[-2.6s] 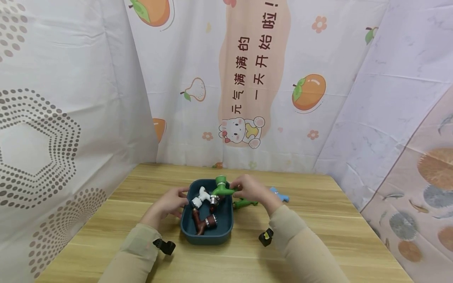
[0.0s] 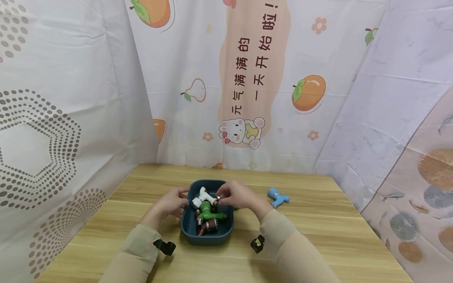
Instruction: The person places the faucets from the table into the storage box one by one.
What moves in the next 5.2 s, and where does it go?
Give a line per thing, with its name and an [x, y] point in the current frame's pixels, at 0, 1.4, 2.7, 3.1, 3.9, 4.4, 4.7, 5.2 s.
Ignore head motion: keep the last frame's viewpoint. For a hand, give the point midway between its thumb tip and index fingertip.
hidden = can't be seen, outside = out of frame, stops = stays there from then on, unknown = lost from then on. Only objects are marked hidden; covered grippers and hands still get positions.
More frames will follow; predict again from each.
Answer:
right hand: [216, 202] [242, 177] [272, 176] [279, 180] [282, 194] [281, 200] stops

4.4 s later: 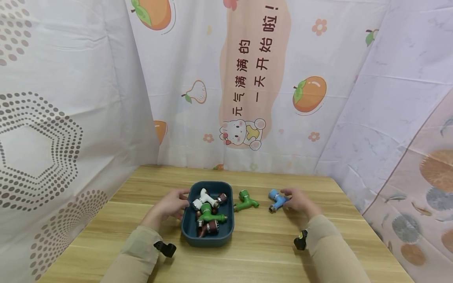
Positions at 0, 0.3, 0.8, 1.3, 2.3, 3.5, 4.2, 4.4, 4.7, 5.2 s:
blue faucet: [280, 200] [279, 200] [279, 201] [279, 201] [279, 199] [279, 187] [272, 183] [269, 182] [262, 182] [248, 183]
right hand: [282, 202] [282, 203] [283, 204] [284, 205] [284, 202] [283, 190] [276, 186] [273, 185] [266, 185] [252, 185]

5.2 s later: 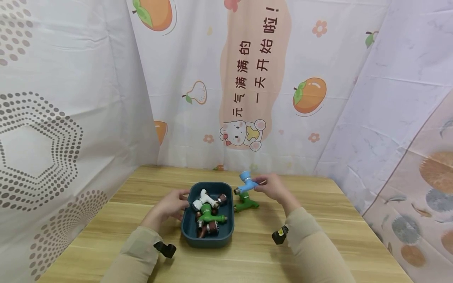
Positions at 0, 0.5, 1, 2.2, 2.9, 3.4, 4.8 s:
blue faucet: [248, 184] [235, 186] [224, 187] [218, 199] stops
right hand: [252, 186] [238, 188] [227, 189] [222, 188] [228, 180] [233, 175] [243, 181]

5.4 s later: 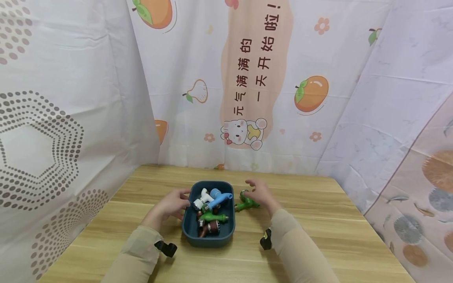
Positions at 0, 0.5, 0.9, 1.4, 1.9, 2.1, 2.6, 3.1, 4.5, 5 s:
green faucet: [246, 203] [244, 202] [244, 202] [244, 202] [245, 203] [245, 202] [247, 202] [250, 198] [255, 186] [249, 187]
right hand: [243, 189] [242, 194] [242, 195] [242, 196] [242, 196] [242, 196] [244, 195] [247, 191] [253, 177] [245, 178]

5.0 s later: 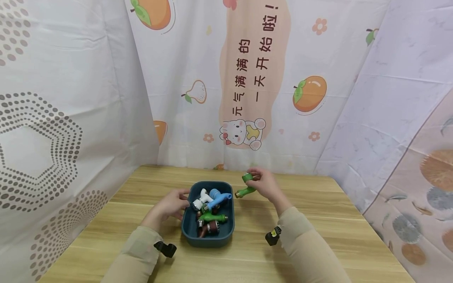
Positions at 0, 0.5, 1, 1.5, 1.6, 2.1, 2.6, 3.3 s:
green faucet: [248, 187] [240, 190] [230, 195] [224, 200] [223, 201] [220, 204] [218, 207] [220, 209]
right hand: [244, 178] [235, 181] [226, 185] [219, 190] [218, 191] [214, 195] [212, 198] [217, 195]

